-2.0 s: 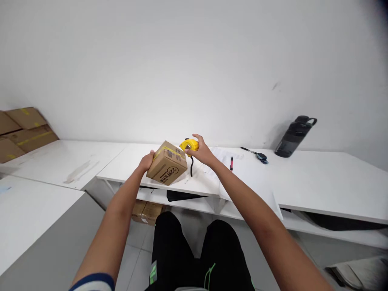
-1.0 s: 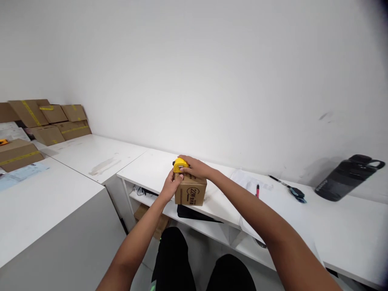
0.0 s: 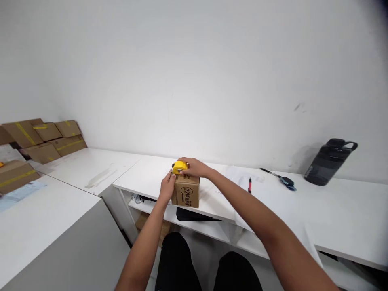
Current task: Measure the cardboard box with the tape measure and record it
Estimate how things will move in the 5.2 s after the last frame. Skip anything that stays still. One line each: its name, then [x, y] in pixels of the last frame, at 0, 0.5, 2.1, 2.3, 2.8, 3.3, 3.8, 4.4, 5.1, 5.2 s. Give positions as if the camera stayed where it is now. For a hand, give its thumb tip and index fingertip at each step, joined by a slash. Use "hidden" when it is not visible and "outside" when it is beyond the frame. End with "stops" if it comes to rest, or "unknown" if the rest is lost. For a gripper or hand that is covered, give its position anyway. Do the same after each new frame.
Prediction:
yellow tape measure: [179, 167] [219, 229] [240, 191] stops
red and black pen: [250, 186] [250, 186] [256, 178] [256, 178] [252, 179] [252, 178] [254, 177] [254, 178] [252, 179] [250, 178]
left hand: [174, 174]/[175, 171] [190, 241]/[187, 221] [244, 190]/[241, 189] [244, 189]/[241, 190] [244, 190]/[240, 190] [243, 191]/[239, 190] [244, 190]/[240, 190] [243, 191]/[239, 190] [239, 181]/[237, 185] [238, 180]/[239, 185]
right hand: [182, 172]/[177, 162] [225, 232]/[219, 209] [255, 169]/[245, 176] [246, 171]/[248, 180] [244, 174]/[246, 181] [245, 173]/[246, 181] [245, 173]/[246, 181] [247, 173]/[246, 180] [248, 172]/[246, 174] [250, 175]/[247, 171]

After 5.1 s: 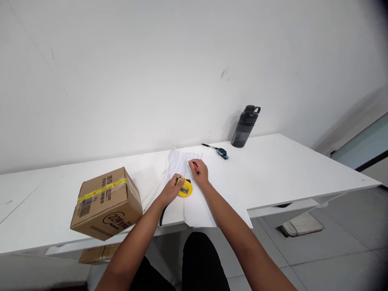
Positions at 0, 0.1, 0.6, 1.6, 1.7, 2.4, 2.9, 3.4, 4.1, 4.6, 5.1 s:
small printed cardboard box: [107, 203] [107, 203] [107, 203] [107, 203] [107, 203] [107, 203] [107, 203] [105, 214] [99, 221] [91, 231] [114, 225]
yellow tape measure: [184, 188] [185, 189] [183, 200] [85, 198] [109, 189] [126, 187] [97, 250] [89, 245] [112, 179] [46, 215] [64, 210]
red and black pen: [196, 167] [194, 166] [193, 175] stops
left hand: [184, 179]/[183, 181] [182, 177]/[185, 181] [188, 193]/[184, 193] [66, 200]/[72, 187] [70, 203]/[74, 196] [89, 203]/[95, 202] [75, 174]/[79, 184] [111, 175]/[107, 184] [88, 177]/[95, 190] [53, 202]/[79, 209] [78, 198]/[102, 202]
right hand: [191, 162]/[190, 163] [193, 164]/[190, 159] [196, 164]/[192, 158] [88, 199]/[106, 180] [113, 186]/[127, 173] [127, 182]/[139, 173] [86, 268]/[118, 232] [88, 246]/[109, 214] [121, 177]/[134, 158] [66, 200]/[77, 182] [71, 208]/[88, 178]

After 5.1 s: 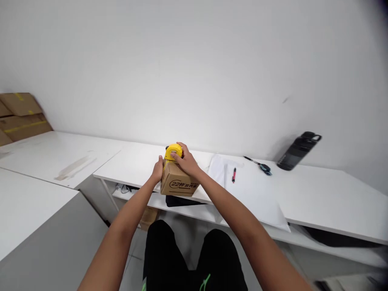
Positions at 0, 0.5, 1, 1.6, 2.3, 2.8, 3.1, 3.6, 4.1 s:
small printed cardboard box: [179, 178] [188, 178] [192, 182] [190, 173] stops
yellow tape measure: [174, 152] [173, 160] [178, 162] [221, 168] [179, 160] [181, 161] stops
left hand: [161, 155]/[168, 164] [159, 163]/[169, 158] [177, 168]/[175, 162] [177, 166]/[174, 161] [177, 167]/[175, 161] [178, 167]/[173, 162] [180, 167]/[177, 161] [190, 180]/[186, 165] [234, 182]/[230, 174]
right hand: [172, 154]/[176, 143] [173, 162]/[171, 150] [180, 166]/[176, 152] [226, 171]/[222, 157] [182, 167]/[182, 147] [185, 168]/[186, 148] [189, 167]/[184, 159] [206, 162]/[203, 150] [235, 170]/[233, 164]

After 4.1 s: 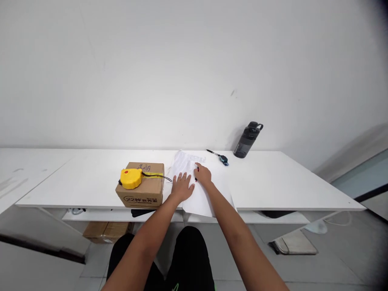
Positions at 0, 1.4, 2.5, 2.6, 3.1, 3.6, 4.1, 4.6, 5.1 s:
right hand: [196, 169]/[195, 163] [192, 165]/[193, 172] [193, 165]/[195, 172] [193, 165]/[195, 172] [192, 166]/[193, 172] [193, 167]/[194, 172] [194, 166]/[195, 172] [195, 167]/[195, 172] [196, 164]/[195, 167]

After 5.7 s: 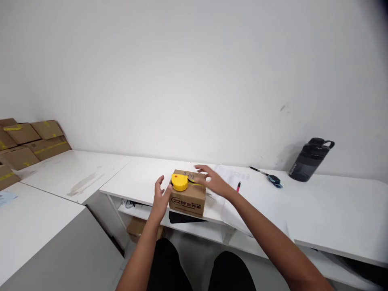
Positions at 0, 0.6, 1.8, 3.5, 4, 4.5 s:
yellow tape measure: [179, 182] [175, 177] [180, 176] [187, 173] [193, 171] [194, 164]
left hand: [168, 184]/[163, 177] [174, 188]/[171, 179] [174, 190]/[172, 181] [286, 176]/[277, 169] [301, 196]/[300, 184] [181, 179]/[168, 170]
right hand: [197, 180]/[195, 168] [170, 178]/[172, 180] [175, 175]/[177, 175] [191, 174]/[194, 169] [194, 171]/[196, 164] [191, 165]/[197, 166]

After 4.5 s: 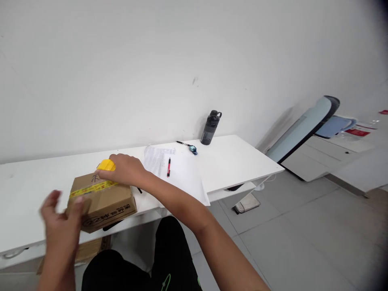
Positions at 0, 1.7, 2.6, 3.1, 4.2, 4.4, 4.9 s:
small printed cardboard box: [101, 202] hidden [125, 198] [128, 199] [107, 224] [126, 223] [128, 220]
yellow tape measure: [107, 167] [85, 193] [131, 199] [113, 168] [68, 207] [103, 197] [117, 187]
right hand: [92, 177]/[109, 170] [74, 193]/[84, 185] [125, 199]/[127, 190] [106, 163]/[109, 160] [68, 217]/[46, 205] [101, 207]/[87, 194] [114, 196]/[108, 181]

